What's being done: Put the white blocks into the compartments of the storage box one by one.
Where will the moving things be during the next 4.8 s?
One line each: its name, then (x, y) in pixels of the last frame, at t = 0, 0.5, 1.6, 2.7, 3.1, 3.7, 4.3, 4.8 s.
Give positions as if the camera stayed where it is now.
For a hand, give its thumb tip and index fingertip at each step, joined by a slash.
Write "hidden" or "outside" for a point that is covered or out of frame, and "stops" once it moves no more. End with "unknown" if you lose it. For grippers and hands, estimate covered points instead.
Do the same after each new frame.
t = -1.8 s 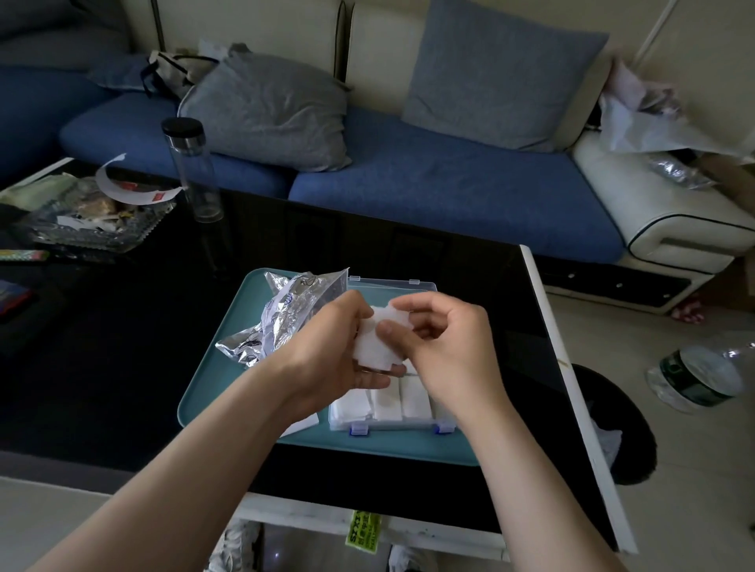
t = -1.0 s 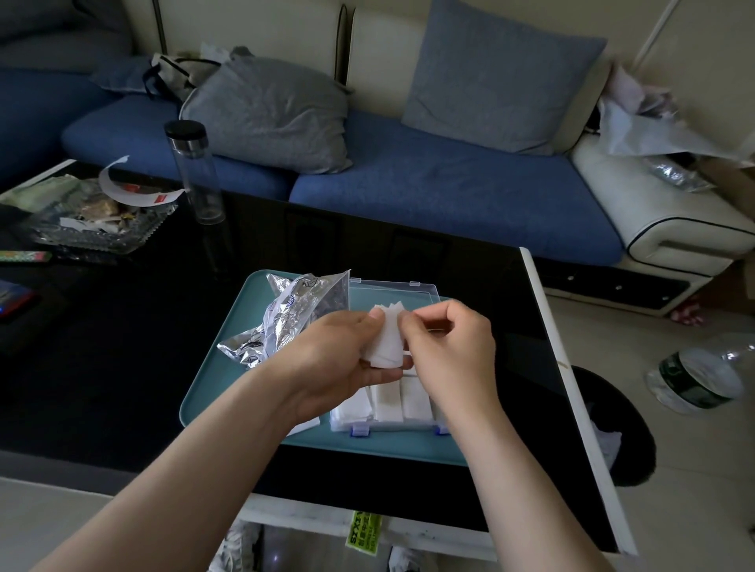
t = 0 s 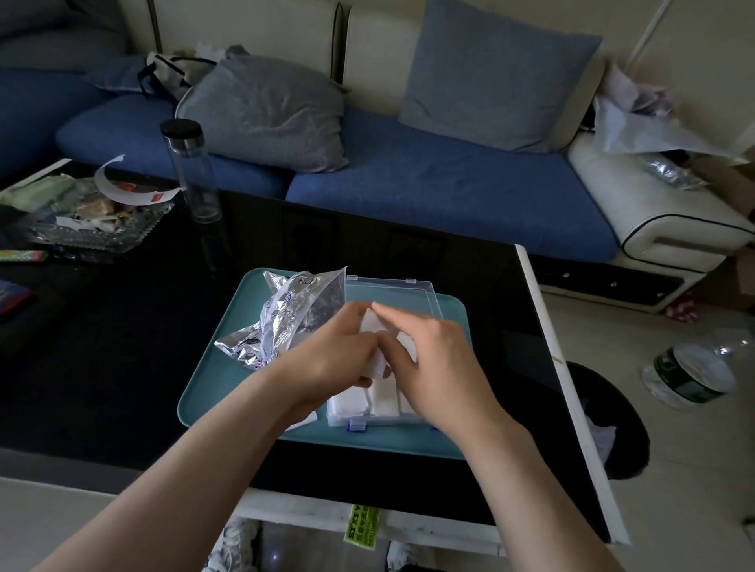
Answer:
clear plastic storage box: (383, 392) (383, 392) (383, 392) (383, 392) (383, 392) (409, 378) (393, 377) (381, 369)
silver foil bag: (287, 314) (287, 314) (287, 314) (287, 314) (287, 314) (287, 314) (331, 297) (302, 308)
stack of white pads: (377, 342) (450, 357) hidden hidden hidden hidden hidden hidden
single white pad: (303, 420) hidden hidden hidden (348, 390) (384, 394) hidden hidden
left hand: (366, 343)/(389, 321) (398, 375)/(403, 352) (373, 415)/(399, 385) (292, 398)/(301, 380) (346, 396)/(330, 391) (390, 407)/(386, 367) (314, 326)/(311, 293) (274, 329)/(266, 307)
right hand: (380, 331)/(374, 294) (457, 346)/(446, 334) (452, 399)/(443, 379) (414, 354)/(398, 350) (395, 367)/(385, 362) (458, 368)/(453, 359) (436, 385)/(445, 378) (406, 340)/(394, 337)

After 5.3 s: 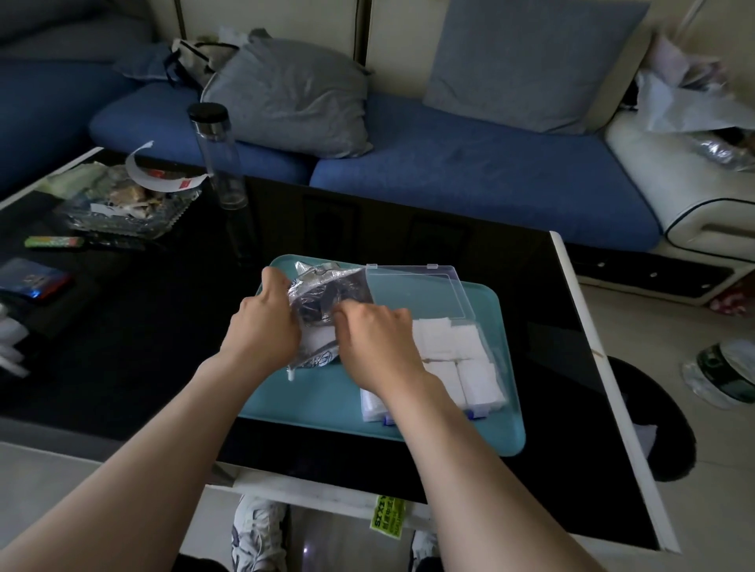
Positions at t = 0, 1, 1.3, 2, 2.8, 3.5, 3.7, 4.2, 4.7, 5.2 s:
silver foil bag: (321, 309) (307, 298) (303, 295) (296, 287) (293, 293) (286, 310) stops
stack of white pads: hidden hidden hidden hidden (344, 280) (427, 275) (432, 289) (432, 303) (428, 286) (434, 286)
left hand: (287, 309)/(282, 291) (276, 317)/(271, 310) (276, 313)/(269, 305) (271, 310)/(262, 307) (286, 293)/(254, 274) (418, 278)/(423, 281) (425, 287)/(430, 292) (410, 297)/(422, 300) (408, 284)/(427, 287) (420, 283)/(438, 311)
right hand: (346, 318)/(340, 324) (304, 332)/(312, 329) (302, 331)/(301, 327) (287, 325)/(291, 325) (358, 283)/(357, 298) (424, 283)/(418, 296) (437, 296)/(444, 302) (454, 287)/(464, 283) (439, 286)/(431, 288) (434, 288)/(445, 275)

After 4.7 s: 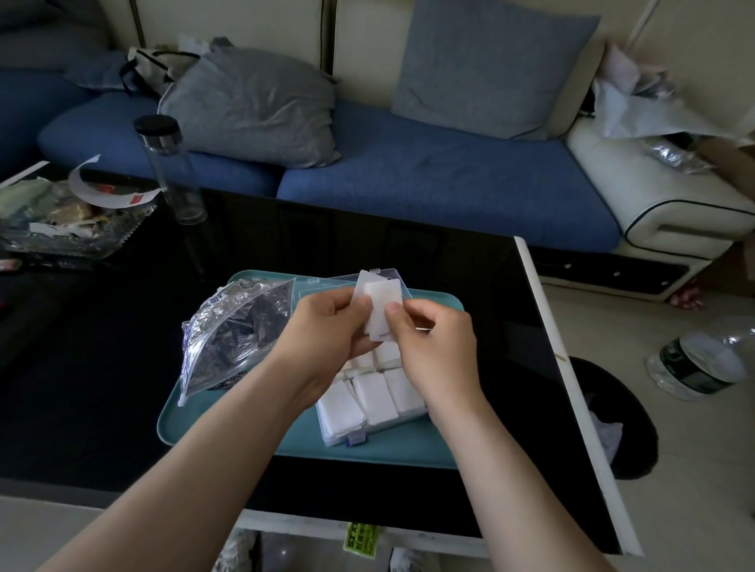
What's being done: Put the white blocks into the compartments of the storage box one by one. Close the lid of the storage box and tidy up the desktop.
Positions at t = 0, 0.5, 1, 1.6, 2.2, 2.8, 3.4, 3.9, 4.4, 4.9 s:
clear plastic storage box: (374, 380) (374, 380) (374, 380) (374, 380) (374, 380) (374, 380) (378, 372) (380, 372) (385, 365) (391, 366)
stack of white pads: (379, 303) (384, 303) (389, 327) (411, 322) (419, 308) (421, 329) (417, 340) (428, 346) stops
left hand: (362, 300)/(383, 302) (373, 299)/(394, 327) (387, 320)/(402, 338) (404, 326)/(427, 330) (415, 312)/(408, 303) (322, 342)/(317, 334) (323, 321)/(320, 323) (323, 321)/(326, 318) (332, 287)/(336, 279) (322, 250)/(337, 296)
right hand: (394, 301)/(387, 303) (389, 304)/(400, 289) (373, 353)/(383, 286) (398, 354)/(410, 311) (429, 315)/(420, 305) (425, 330)/(427, 321) (432, 335)/(432, 304) (433, 332)/(432, 320) (453, 316)/(445, 307) (493, 287)/(466, 277)

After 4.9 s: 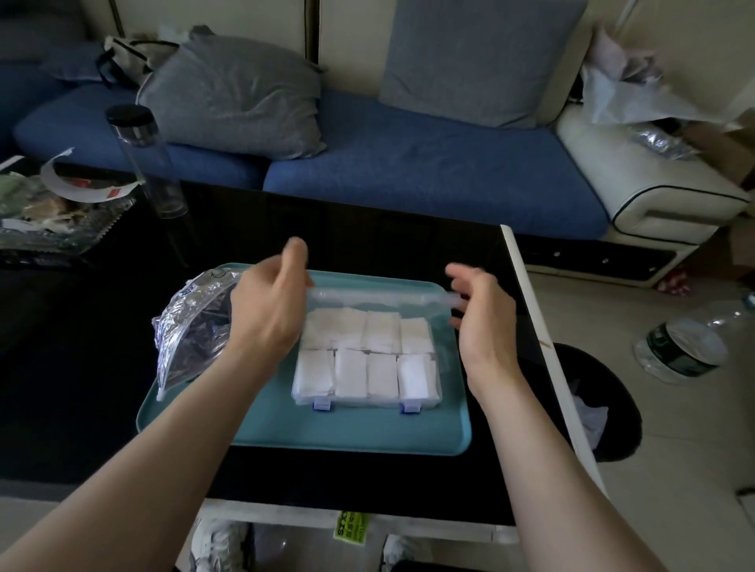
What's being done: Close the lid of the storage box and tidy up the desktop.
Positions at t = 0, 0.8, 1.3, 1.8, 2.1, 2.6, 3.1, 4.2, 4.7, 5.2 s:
left hand: (296, 239)/(314, 286) (308, 386)/(292, 385) (342, 413)/(303, 355) (340, 382)/(313, 341) (320, 401)/(309, 371) (328, 410)/(308, 377) (306, 395)/(303, 373) (286, 388)/(289, 380) (342, 407)/(312, 366) (336, 400)/(307, 359)
right hand: (471, 274)/(446, 264) (431, 381)/(428, 360) (351, 407)/(381, 332) (351, 382)/(389, 335) (392, 401)/(394, 349) (394, 411)/(418, 357) (413, 408)/(416, 370) (413, 417)/(417, 373) (407, 395)/(417, 374) (408, 398)/(413, 377)

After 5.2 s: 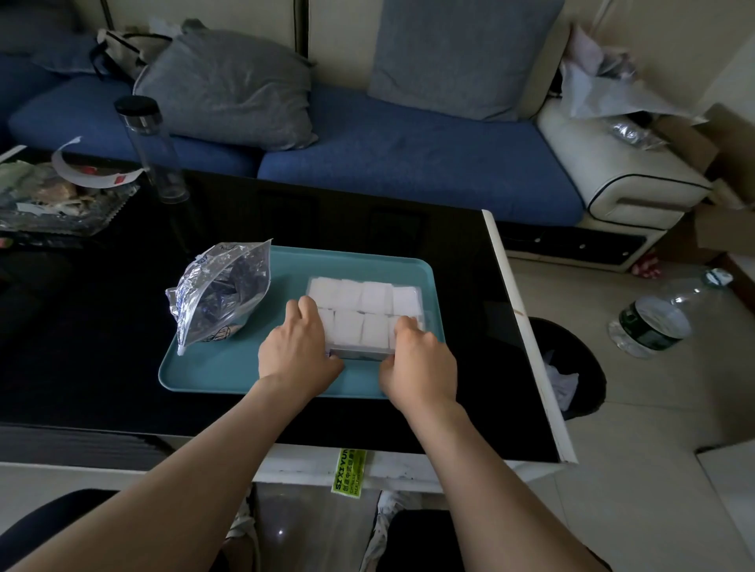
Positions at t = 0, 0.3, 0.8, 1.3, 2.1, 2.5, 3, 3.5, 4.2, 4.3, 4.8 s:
clear plastic storage box: (363, 316) (365, 316) (364, 316) (356, 319) (354, 333) stops
silver foil bag: (221, 291) (221, 291) (221, 291) (221, 291) (330, 257) (364, 278) (358, 258) (367, 306) (358, 284) (362, 277) (360, 249)
left hand: (334, 357)/(308, 322) (333, 358)/(318, 324) (325, 345)/(317, 331) (246, 290)/(215, 234) (302, 249)/(310, 258) (319, 261)/(325, 273) (332, 254)/(327, 279) (336, 270)/(325, 271) (310, 260)/(304, 276) (303, 258)/(299, 278) (304, 232)/(302, 260)
right hand: (397, 352)/(401, 335) (396, 352)/(400, 329) (398, 350)/(401, 329) (389, 319)/(392, 320) (390, 252)/(378, 257) (405, 248)/(404, 287) (417, 268)/(421, 272) (446, 262)/(428, 279) (445, 253)/(441, 291) (444, 247)/(430, 270) (420, 247)/(424, 257)

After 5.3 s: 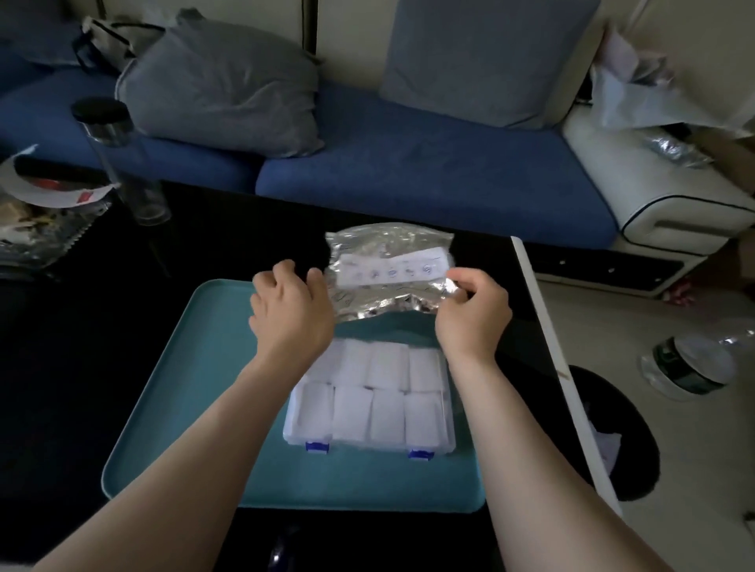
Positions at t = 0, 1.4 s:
clear plastic storage box: (369, 393) (379, 355)
silver foil bag: (390, 270) (399, 251)
left hand: (313, 272)/(297, 265) (383, 349)/(372, 307)
right hand: (462, 300)/(452, 272) (418, 287)/(402, 274)

